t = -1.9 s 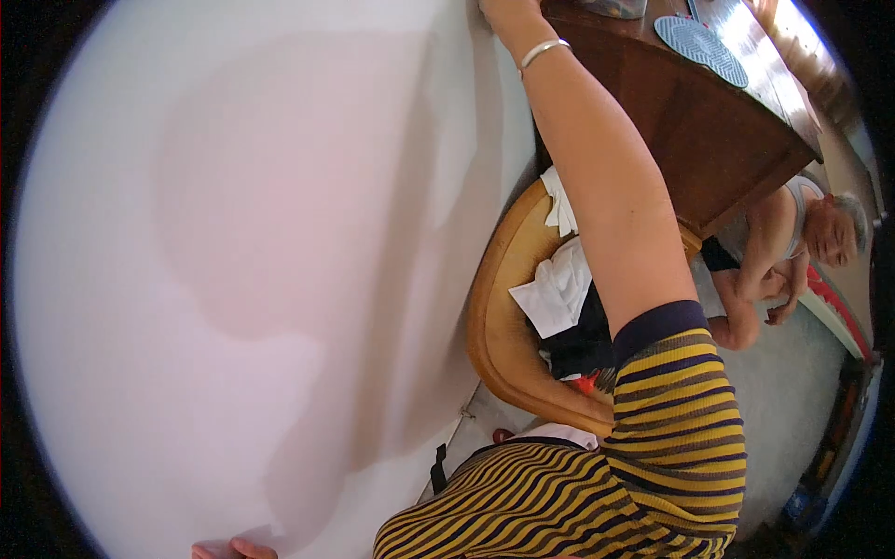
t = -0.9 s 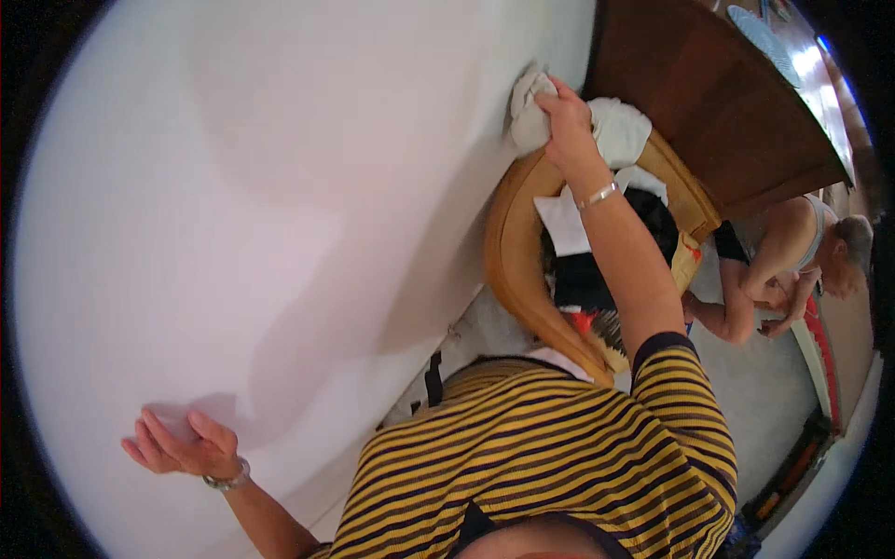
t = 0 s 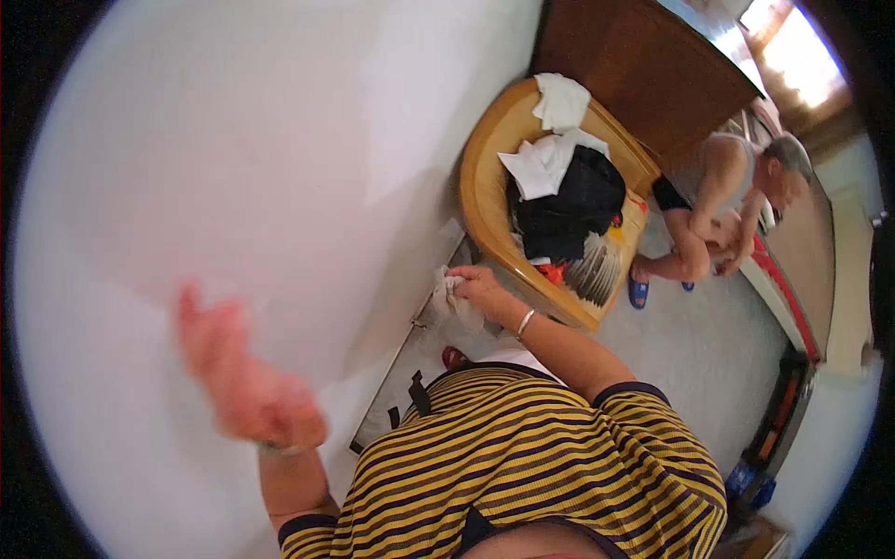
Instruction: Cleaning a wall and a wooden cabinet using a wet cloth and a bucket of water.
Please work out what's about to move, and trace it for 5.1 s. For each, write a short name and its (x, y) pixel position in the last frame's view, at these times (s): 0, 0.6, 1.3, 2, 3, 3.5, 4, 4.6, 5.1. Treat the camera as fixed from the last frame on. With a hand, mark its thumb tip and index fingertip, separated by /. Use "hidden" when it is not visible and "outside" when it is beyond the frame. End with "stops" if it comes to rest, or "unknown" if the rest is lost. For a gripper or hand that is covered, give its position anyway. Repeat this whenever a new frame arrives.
grey-white cleaning cloth: (449, 298) (528, 342) (563, 445) (566, 423) (566, 404) (566, 404) (561, 400) (570, 411) (560, 400)
left hand: (300, 361)/(249, 299) (417, 394)/(419, 376) (509, 373)/(518, 358) (502, 382)/(506, 372) (521, 385)/(519, 381) (500, 407)/(495, 401) (537, 435)/(537, 430) (562, 400)/(562, 405) (561, 396)/(560, 395)
right hand: (461, 290)/(449, 278) (560, 353)/(556, 340) (591, 458)/(598, 448) (596, 468)/(597, 463) (563, 495)/(565, 488) (571, 458)/(571, 453) (563, 424)/(563, 420) (565, 419)/(560, 420) (567, 409)/(562, 412)

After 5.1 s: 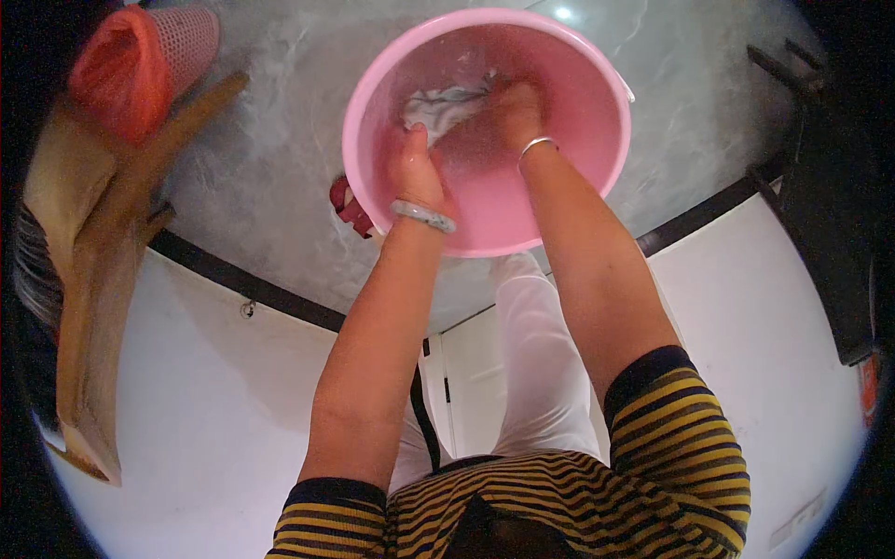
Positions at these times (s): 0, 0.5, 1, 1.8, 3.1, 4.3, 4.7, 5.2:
grey-white cleaning cloth: (445, 108) (425, 135) (446, 104) (479, 133) (501, 215) hidden (500, 261) (534, 465)
left hand: (414, 127)/(422, 115) (413, 120)/(423, 108) (440, 131)/(423, 118) (451, 115)/(481, 110) (534, 196)/(551, 116) (485, 153)/(478, 137) (509, 280)/(536, 286) (548, 465)/(573, 430)
right hand: (490, 85)/(494, 94) (430, 119)/(433, 127) (476, 103)/(484, 95) (489, 183)/(480, 157) (508, 231)/(466, 207) (474, 231)/(486, 206) (498, 302)/(501, 258) (550, 488)/(585, 473)

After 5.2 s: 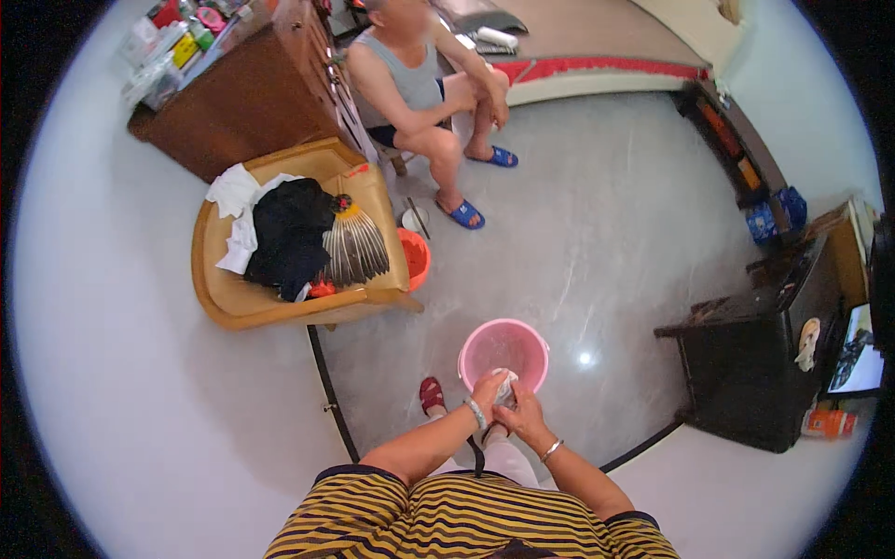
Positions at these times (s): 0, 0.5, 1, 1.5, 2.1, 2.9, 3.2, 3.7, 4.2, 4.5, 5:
grey-white cleaning cloth: (503, 386) (503, 403) (500, 414) (424, 404) (347, 415) (311, 392) (275, 391) (255, 349) (250, 346) (244, 343) (248, 350)
light wooden armchair with clothes: (301, 238) (301, 238) (301, 238) (301, 238) (301, 238) (301, 238) (301, 238) (303, 245) (311, 252) stops
left hand: (508, 370)/(514, 370) (505, 372)/(517, 375) (500, 405)/(509, 388) (410, 380)/(415, 377) (327, 409)/(339, 392) (289, 387)/(296, 369) (253, 382)/(261, 369) (234, 340)/(240, 337) (239, 322)/(242, 321) (235, 317)/(239, 316) (240, 330)/(241, 325)
right hand: (507, 397)/(517, 379) (528, 377)/(524, 381) (515, 386)/(515, 386) (427, 384)/(432, 386) (350, 380)/(352, 377) (356, 351)/(359, 349) (393, 331)/(399, 321) (370, 320)/(363, 291) (372, 318)/(367, 301) (378, 320)/(374, 309) (379, 325)/(374, 312)

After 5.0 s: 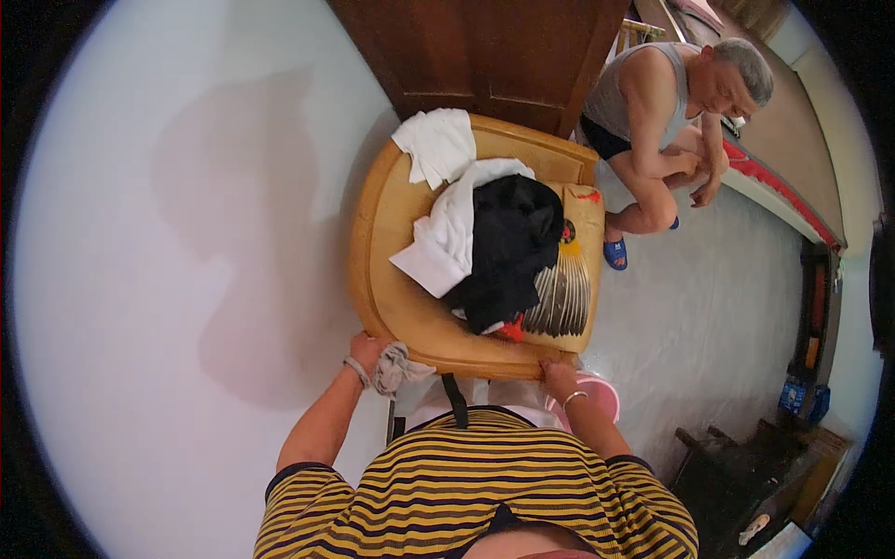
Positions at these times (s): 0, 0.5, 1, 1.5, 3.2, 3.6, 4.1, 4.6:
grey-white cleaning cloth: (397, 369) (393, 362) (373, 330) (346, 277) (360, 283) (370, 288) (373, 289) (368, 277)
light wooden armchair with clothes: (478, 249) (480, 244) (488, 245) (482, 247) (481, 244) (485, 238) (461, 232) (481, 244)
left hand: (391, 341)/(390, 330) (383, 334)/(386, 328) (351, 302)/(357, 300) (345, 245)/(341, 239) (381, 237)/(381, 231) (383, 238)/(382, 235) (387, 242)/(387, 235) (388, 242)/(393, 232)
right hand: (546, 379)/(545, 363) (546, 376)/(543, 351) (563, 381)/(564, 370) (560, 368)/(556, 368) (556, 365)/(562, 362) (548, 371)/(556, 362) (480, 352)/(506, 348) (505, 365)/(509, 369)

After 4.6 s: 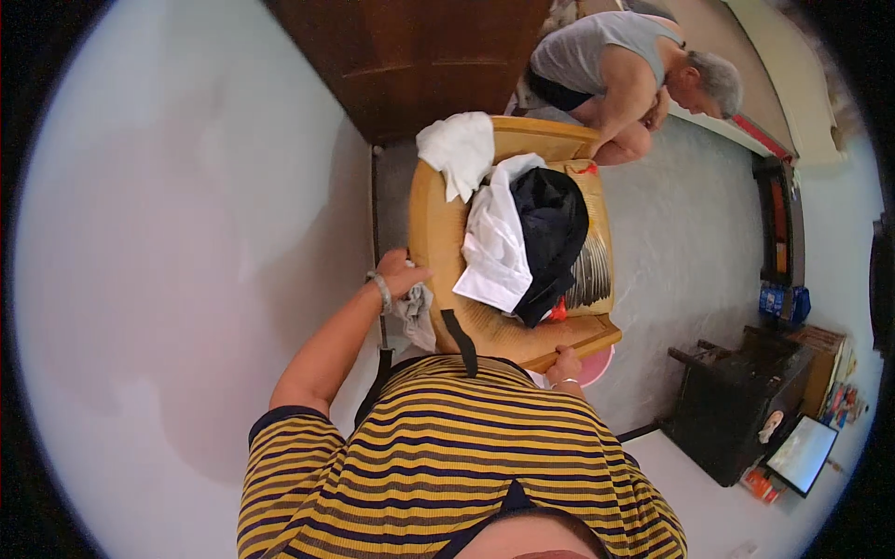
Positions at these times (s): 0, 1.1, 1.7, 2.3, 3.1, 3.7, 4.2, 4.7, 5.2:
grey-white cleaning cloth: (415, 314) (321, 2) outside outside (417, 20) (386, 5) (372, 172) (365, 180) (359, 187)
light wooden armchair with clothes: (513, 245) (510, 246) (510, 246) (506, 248) (498, 247) (502, 246) (506, 239) (514, 236) (495, 242)
left hand: (427, 273)/(421, 258) (276, 10)/outside outside outside (418, 20)/(403, 5) (394, 12)/outside (380, 168)/(384, 159) (384, 172)/(397, 176) (372, 157)/(378, 166)
right hand: (556, 345)/(558, 346) (543, 361)/(547, 354) (548, 363)/(559, 357) (544, 362)/(554, 354) (542, 358)/(552, 352) (545, 359)/(551, 354) (566, 350)/(571, 349) (593, 329)/(617, 332) (579, 342)/(595, 343)

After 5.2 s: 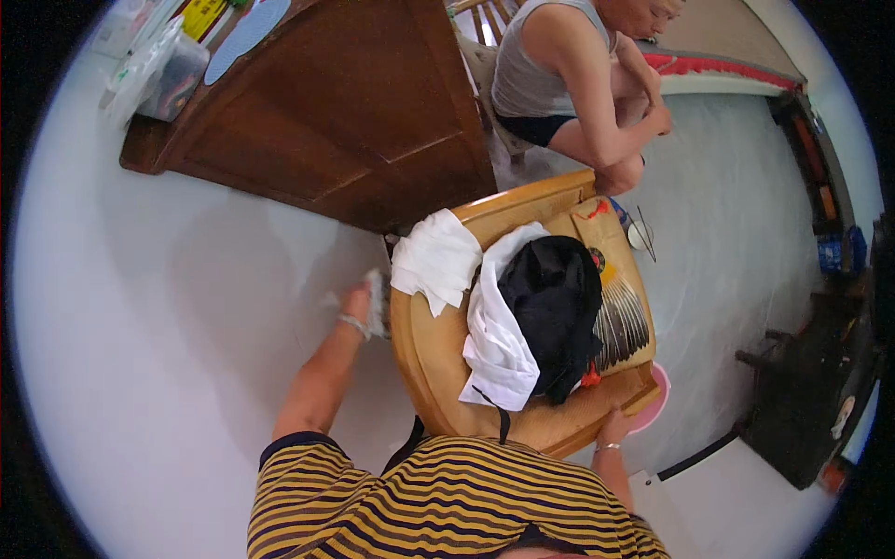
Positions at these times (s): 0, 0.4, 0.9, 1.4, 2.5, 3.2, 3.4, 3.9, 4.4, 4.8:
grey-white cleaning cloth: (369, 303) (383, 46) (434, 76) (477, 145) (414, 162) (504, 141) (504, 150) (469, 157) (419, 179) (388, 151)
light wooden armchair with clothes: (524, 314) (531, 315) (532, 318) (549, 329) (531, 330) (551, 332) (556, 334) (547, 330) (544, 331) (529, 322)
left hand: (373, 273)/(382, 277) (374, 28)/(375, 23) (452, 66)/(441, 60) (476, 133)/(472, 129) (449, 151)/(447, 154) (483, 136)/(482, 140) (475, 137)/(483, 137) (455, 150)/(447, 152) (395, 157)/(394, 169) (360, 131)/(364, 142)
right hand: (624, 402)/(644, 397) (620, 406)/(631, 401) (621, 408)/(631, 406) (622, 415)/(631, 412) (623, 414)/(627, 417) (625, 419)/(627, 420) (625, 419)/(629, 421) (624, 415)/(628, 418) (624, 416)/(627, 419) (621, 409)/(621, 413)

